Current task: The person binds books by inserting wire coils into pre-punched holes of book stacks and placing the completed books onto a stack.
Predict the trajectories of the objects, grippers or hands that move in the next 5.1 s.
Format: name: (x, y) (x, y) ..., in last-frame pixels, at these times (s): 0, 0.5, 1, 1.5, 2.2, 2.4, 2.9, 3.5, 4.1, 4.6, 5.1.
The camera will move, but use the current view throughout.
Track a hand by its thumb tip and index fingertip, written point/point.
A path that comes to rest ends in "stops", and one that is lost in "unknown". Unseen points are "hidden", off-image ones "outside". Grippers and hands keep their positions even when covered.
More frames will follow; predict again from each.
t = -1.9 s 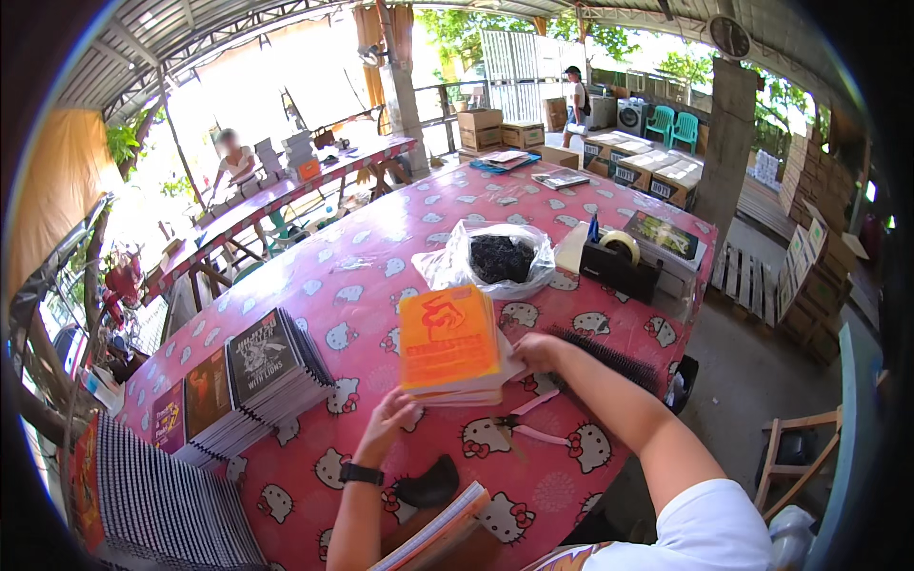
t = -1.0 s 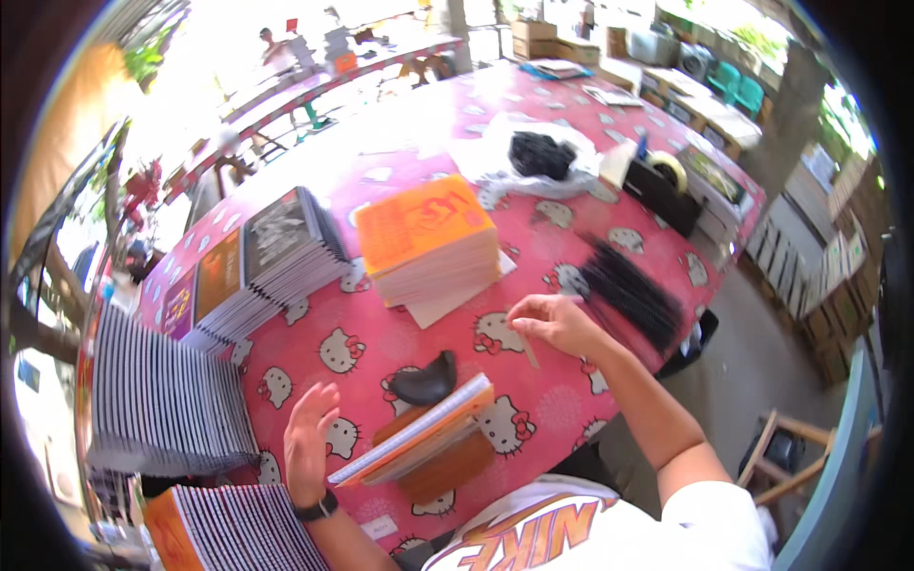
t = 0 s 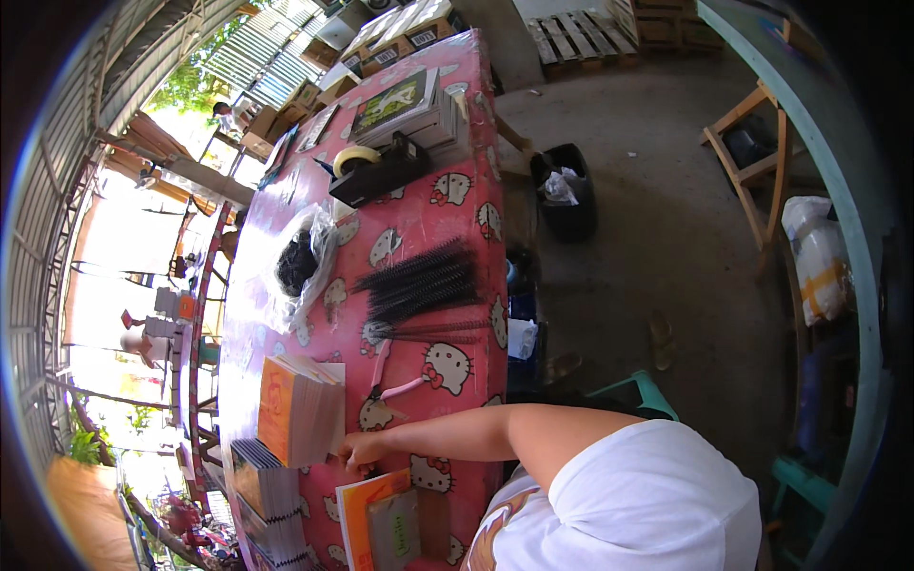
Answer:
orange gymnastics notebook: (358, 520) (358, 520) (360, 538) (369, 531) (373, 522) (364, 511) (356, 506) (357, 508) (356, 506) (349, 541) (357, 538)
black spiral coil: hidden hidden hidden hidden hidden hidden hidden hidden hidden (364, 414) (364, 449)
left hand: outside/(332, 539) outside/(340, 567) outside/(345, 560) (354, 568)/(367, 557) (357, 558)/(365, 542) (346, 547)/(353, 534) (337, 536)/(358, 536) (339, 539)/(359, 537) (339, 539)/(357, 535) (350, 537)/(307, 548) (369, 497)/(343, 495)
right hand: (348, 474)/(344, 470) (344, 488)/(345, 486) (380, 511)/(362, 498) (360, 467)/(365, 471) (408, 301)/(411, 293) (412, 303)/(407, 287) (341, 398)/(333, 382) (340, 407)/(334, 393) (342, 406)/(338, 395) (359, 419)/(356, 409) (365, 468)/(356, 463)

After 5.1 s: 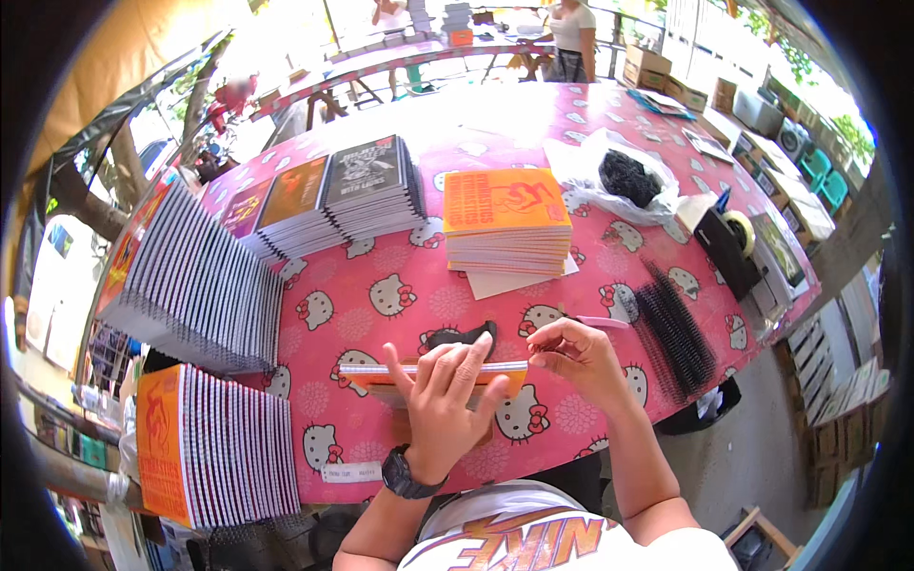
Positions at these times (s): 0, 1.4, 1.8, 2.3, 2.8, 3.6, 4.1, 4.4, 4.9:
orange gymnastics notebook: (433, 377) (437, 379) (438, 375) (437, 377) (489, 384) hidden hidden hidden hidden
black rubber pad: (468, 337) (468, 337) (468, 337) (468, 337) (482, 340) (630, 308) (595, 342) (573, 362) (536, 393)
black spiral coil: (561, 353) (519, 377) (523, 381) (517, 398) (570, 410) hidden hidden hidden hidden
left hand: (509, 379)/(495, 346) (476, 381)/(472, 374) (479, 388)/(477, 381) (492, 402)/(492, 384) (503, 387)/(499, 373) (508, 381)/(500, 367) (555, 388)/(553, 376) (560, 387)/(561, 374) (495, 358)/(499, 348)
right hand: (534, 357)/(532, 342) (510, 386)/(504, 376) (517, 395)/(507, 387) (515, 393)/(499, 369) (485, 318)/(483, 293) (576, 336)/(613, 289) (587, 384)/(645, 317) (562, 402)/(611, 338) (526, 423)/(544, 365)

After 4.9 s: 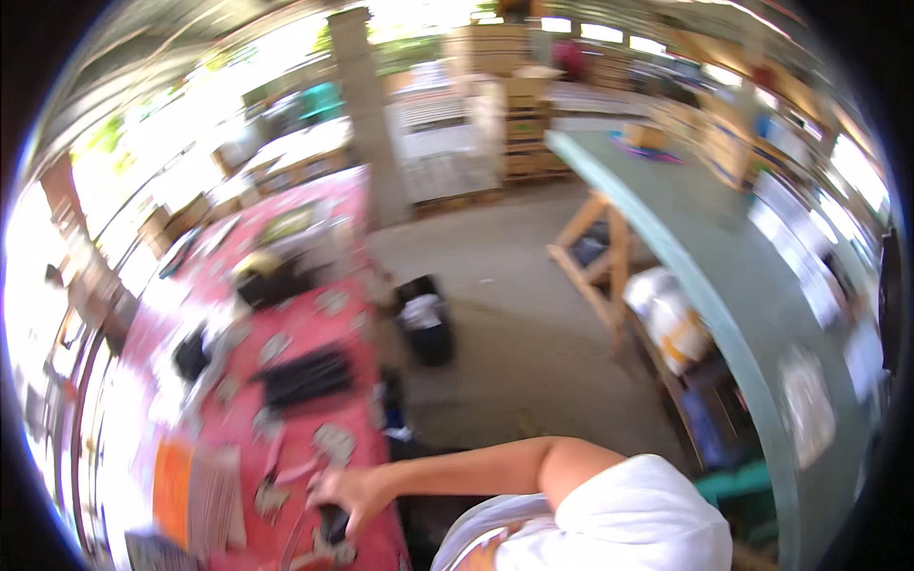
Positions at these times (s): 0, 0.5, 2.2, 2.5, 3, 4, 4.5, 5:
black rubber pad: (333, 522) (288, 518) outside (262, 552) (259, 553) (246, 568) outside hidden
black spiral coil: hidden (325, 507) (319, 538) (316, 524) (305, 536) (288, 554) (284, 562) (278, 558)
left hand: (277, 559)/(270, 553) (305, 567)/(293, 564) outside outside outside outside outside outside
right hand: (356, 540)/(310, 509) (309, 538)/(278, 516) outside outside/(263, 555) outside/(260, 559) outside outside outside

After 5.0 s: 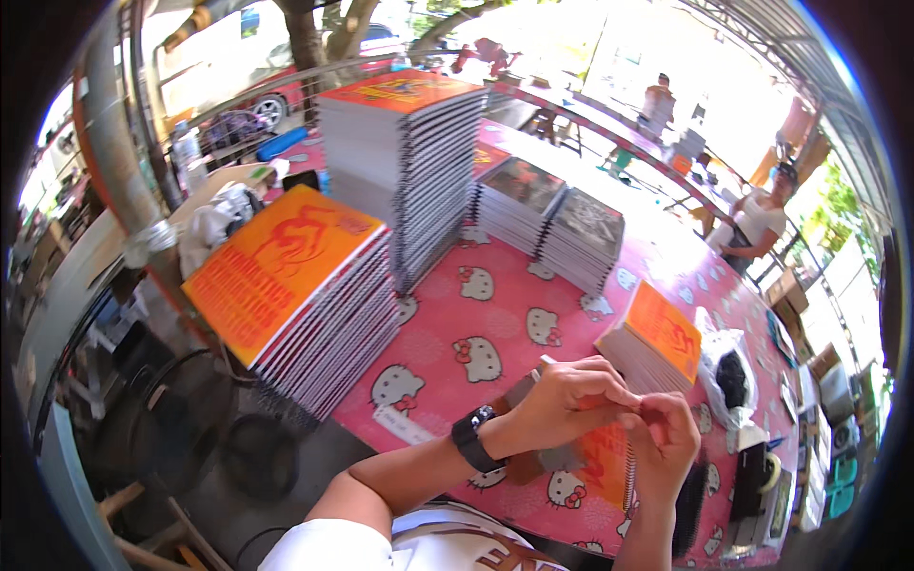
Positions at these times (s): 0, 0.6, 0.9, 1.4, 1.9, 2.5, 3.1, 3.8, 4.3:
orange gymnastics notebook: (603, 454) (502, 501) (366, 340) (300, 260) (299, 262) (274, 258) stops
black spiral coil: (630, 468) (588, 432) (541, 390) (363, 287) (357, 290) (309, 286) stops
left hand: (618, 411)/(631, 398) (559, 449)/(557, 392) (271, 422)/(220, 315) (201, 248)/(226, 240) (196, 255)/(222, 248) (297, 473)/(266, 433) (467, 523)/(478, 522) (466, 538)/(477, 531) (409, 554)/(404, 553)
right hand: (617, 419)/(639, 402) (571, 442)/(591, 418) (595, 162)/(570, 142) (399, 204)/(392, 206) (398, 209)/(383, 206) outside outside outside outside

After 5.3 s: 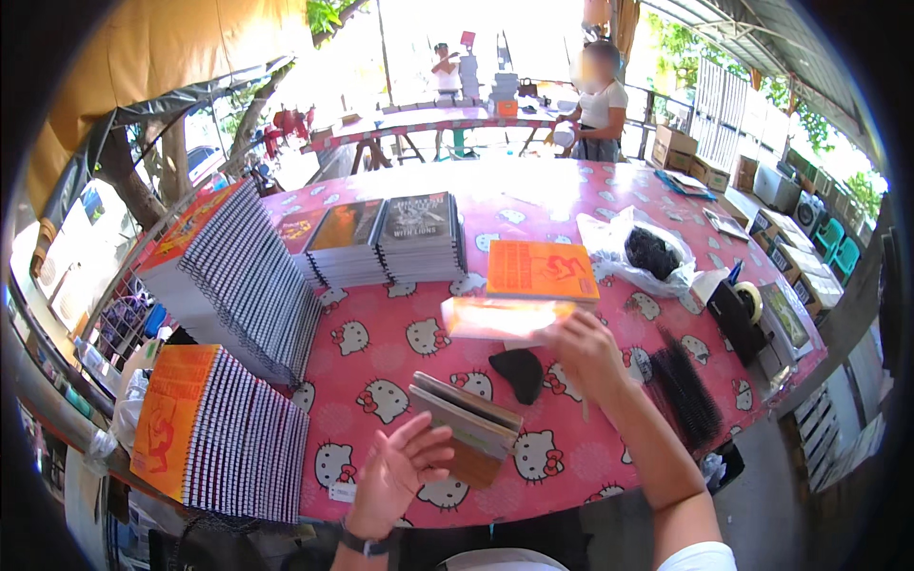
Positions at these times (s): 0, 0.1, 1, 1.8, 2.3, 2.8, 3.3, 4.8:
orange gymnastics notebook: (508, 317) (470, 418) (492, 391) (438, 415) (447, 404) (440, 402) stops
black spiral coil: hidden hidden hidden (661, 378) (644, 379) (565, 422) (556, 432) (565, 420)
left hand: (393, 442)/(430, 423) (377, 413)/(427, 405) (428, 373)/(427, 350) (376, 372)/(375, 355) (519, 438)/(492, 383) (529, 432)/(514, 408) (508, 434)/(507, 426) (529, 438)/(526, 420)
right hand: (556, 353)/(543, 337) (533, 430)/(514, 410) (544, 442)/(545, 425) (646, 372)/(653, 369) (636, 373)/(633, 362) (553, 419)/(541, 405) (544, 425)/(533, 417) (549, 382)/(549, 353)

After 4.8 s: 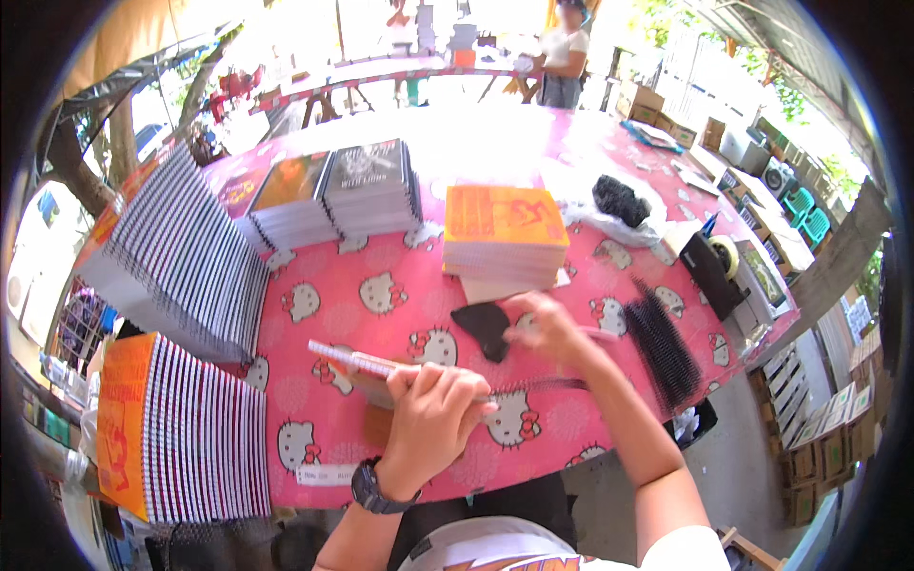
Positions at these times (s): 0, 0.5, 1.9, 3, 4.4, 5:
orange gymnastics notebook: (388, 370) (383, 376) (390, 370) (392, 373) (399, 378) (415, 377)
black rubber pad: (483, 327) (503, 332) (494, 349) (482, 364) (401, 353) (413, 343)
black spiral coil: (531, 385) (547, 418) (538, 383) (550, 417) (479, 387) (473, 387)
left hand: (493, 408)/(487, 388) (487, 408)/(484, 392) (483, 389)/(475, 380) (452, 389)/(438, 379) (373, 369)/(330, 329) (373, 368)/(347, 349)
right hand: (508, 339)/(505, 307) (486, 367)/(499, 317) (480, 373)/(494, 332) (505, 372)/(477, 364) (434, 356)/(419, 343) (413, 344)/(409, 330)

